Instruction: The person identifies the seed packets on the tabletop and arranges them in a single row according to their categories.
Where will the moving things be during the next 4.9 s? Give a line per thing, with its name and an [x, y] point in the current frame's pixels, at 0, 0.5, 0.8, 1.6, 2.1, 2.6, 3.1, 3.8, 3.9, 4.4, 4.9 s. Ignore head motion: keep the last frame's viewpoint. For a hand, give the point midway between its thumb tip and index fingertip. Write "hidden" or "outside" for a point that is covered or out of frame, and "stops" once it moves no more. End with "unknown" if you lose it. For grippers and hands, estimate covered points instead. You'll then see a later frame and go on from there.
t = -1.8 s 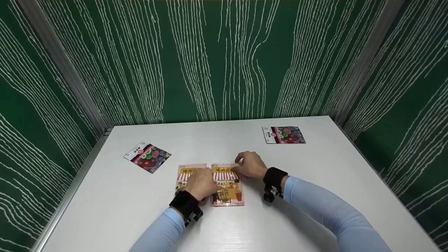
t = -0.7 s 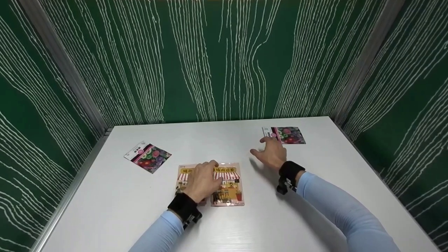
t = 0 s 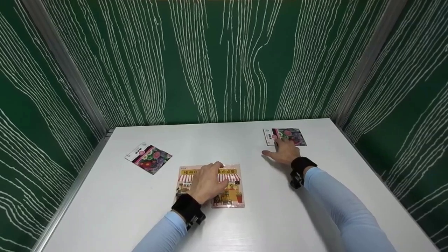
purple flower seed packet: [285, 137] [283, 140] [281, 142] [281, 142] [282, 143] [282, 138] [280, 136] [277, 136] [277, 136] [273, 136] [268, 142]
left hand: [234, 172] [234, 174] [234, 175] [232, 176] [233, 176] [233, 176] [233, 176] [235, 176] [235, 176] [240, 174] [245, 170]
right hand: [278, 143] [280, 149] [285, 139] [297, 142] [301, 142] [305, 135] [298, 131] [296, 127] [295, 128] [291, 128] [285, 132]

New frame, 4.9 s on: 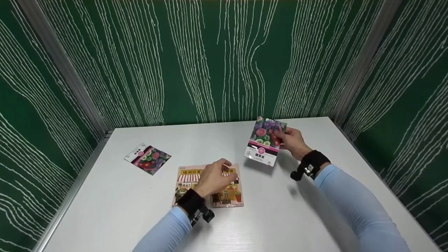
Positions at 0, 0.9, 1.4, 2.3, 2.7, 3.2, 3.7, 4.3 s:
purple flower seed packet: [266, 141] [259, 153] [260, 158] [262, 177] [261, 182] stops
left hand: [243, 170] [248, 166] [251, 165] [261, 187] [259, 196] [257, 198] [256, 199] [250, 180]
right hand: [283, 131] [275, 142] [273, 146] [274, 161] [273, 166] [273, 167] [273, 165] [274, 162]

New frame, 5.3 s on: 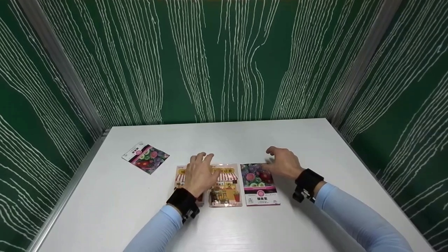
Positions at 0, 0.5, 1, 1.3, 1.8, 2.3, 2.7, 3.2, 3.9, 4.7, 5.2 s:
left hand: [225, 161] [209, 158] [195, 155] [187, 152] [180, 157] [178, 164] [171, 160] [162, 150] [155, 153] [143, 150] [142, 142]

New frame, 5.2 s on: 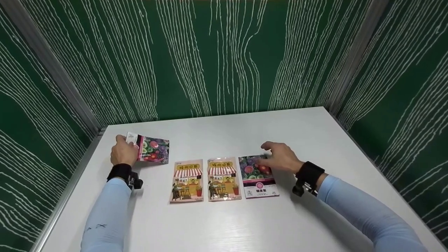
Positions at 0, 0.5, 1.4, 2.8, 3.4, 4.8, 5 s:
purple flower seed packet: [147, 148] [153, 144] [179, 140] [223, 143] [229, 147] [247, 163] [249, 158]
left hand: [138, 140] [142, 137] [169, 135] [213, 136] [220, 134] [247, 146] [248, 143]
right hand: [268, 153] [268, 154] [264, 154] [251, 149] [255, 147] [262, 140] [264, 140]

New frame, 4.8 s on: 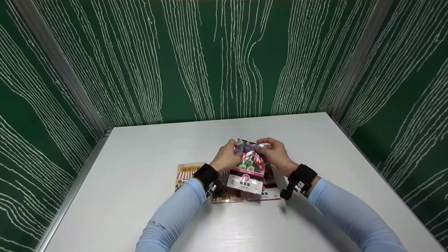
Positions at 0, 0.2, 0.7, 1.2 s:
purple flower seed packet: [249, 166] [251, 161] [263, 159] [282, 161]
left hand: [249, 149] [250, 146] [259, 146] [259, 155]
right hand: [264, 144] [266, 144] [279, 149] [297, 151]

